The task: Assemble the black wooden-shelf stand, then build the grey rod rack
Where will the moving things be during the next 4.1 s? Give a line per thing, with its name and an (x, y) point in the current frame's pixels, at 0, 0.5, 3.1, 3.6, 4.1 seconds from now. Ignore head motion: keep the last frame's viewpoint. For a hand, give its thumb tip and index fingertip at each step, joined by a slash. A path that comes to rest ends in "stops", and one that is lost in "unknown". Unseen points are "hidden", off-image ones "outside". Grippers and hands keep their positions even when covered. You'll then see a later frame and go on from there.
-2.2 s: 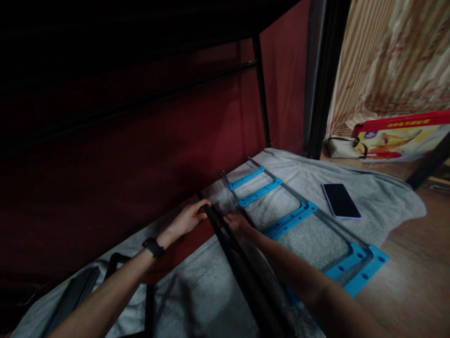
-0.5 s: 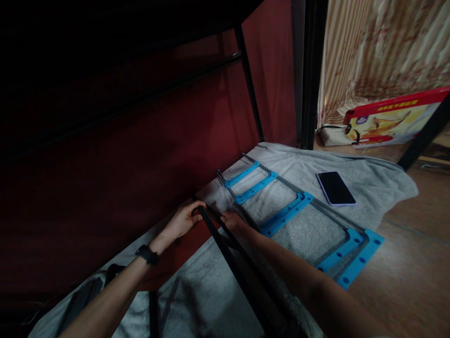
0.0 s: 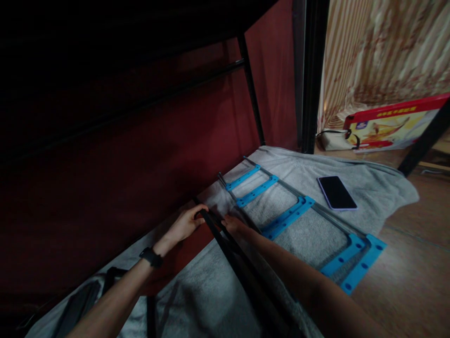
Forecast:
black metal stand with wooden shelves: (202, 300) (202, 299) (195, 315) (195, 305) (194, 308)
left hand: (204, 219)/(208, 213) (205, 219)/(208, 212) (213, 218)/(216, 210) (212, 217)/(214, 201) (211, 219)/(211, 200)

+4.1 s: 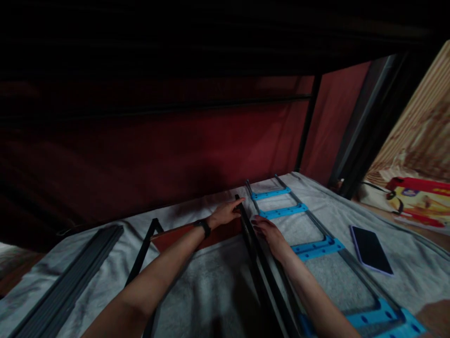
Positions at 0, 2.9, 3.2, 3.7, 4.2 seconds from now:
black metal stand with wooden shelves: (207, 286) (208, 300) (208, 302) (211, 300) (200, 323)
left hand: (241, 217)/(245, 200) (240, 216)/(245, 205) (231, 221)/(238, 200) (113, 290)/(123, 281) (113, 333)/(127, 323)

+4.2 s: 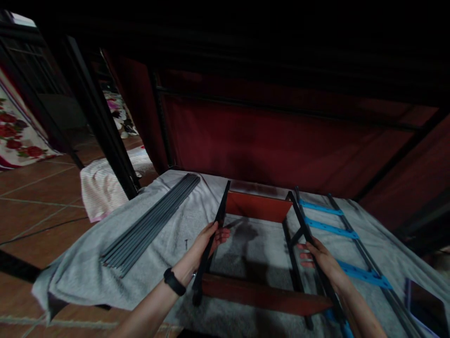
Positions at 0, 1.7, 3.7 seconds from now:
black metal stand with wooden shelves: (255, 252) (258, 251) (258, 225)
small dark screw: (186, 243) (182, 241) (301, 201)
left hand: (220, 223)/(223, 224) (188, 244)/(187, 246) (290, 202)/(295, 197)
right hand: (303, 243)/(304, 235) (351, 289)/(345, 279) (304, 200)/(300, 202)

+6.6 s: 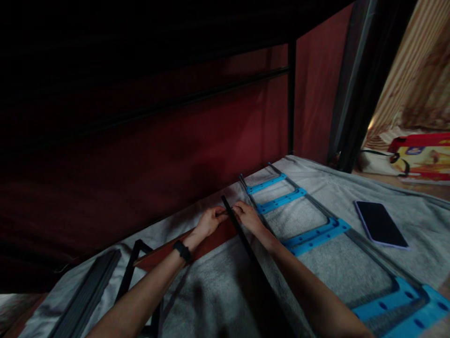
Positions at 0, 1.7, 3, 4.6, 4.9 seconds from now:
black metal stand with wooden shelves: (197, 296) (197, 293) (196, 295) (200, 303) (200, 305)

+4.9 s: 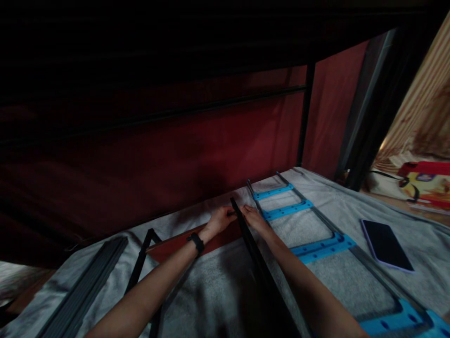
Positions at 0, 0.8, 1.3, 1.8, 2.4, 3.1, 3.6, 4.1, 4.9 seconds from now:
black metal stand with wooden shelves: (205, 296) (209, 296) (206, 303) (205, 308) (206, 317) (210, 318) (201, 320) (182, 311) outside
left hand: (236, 217)/(238, 218) (237, 216)/(238, 217) (173, 224)/(175, 217) (142, 253)/(147, 260) (142, 255)/(147, 259) (149, 249)/(152, 252) (132, 245)/(133, 247) (59, 229)/(66, 235) outside
right hand: (240, 206)/(242, 214) (240, 207)/(242, 213) (241, 210)/(244, 214) (240, 213)/(246, 215) (238, 213)/(245, 215) (238, 208)/(239, 214) (239, 203)/(236, 206) unknown

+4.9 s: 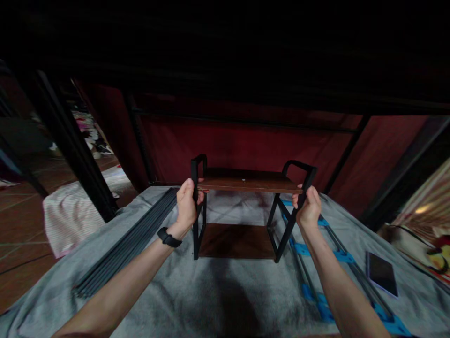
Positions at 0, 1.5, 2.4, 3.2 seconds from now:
black metal stand with wooden shelves: (240, 210) (243, 225) stops
left hand: (191, 180)/(202, 182) (179, 213)/(193, 205) (174, 212)/(184, 204) (177, 212)/(176, 210)
right hand: (311, 188)/(301, 188) (326, 214)/(315, 209) (320, 215)/(317, 213) (321, 214)/(318, 216)

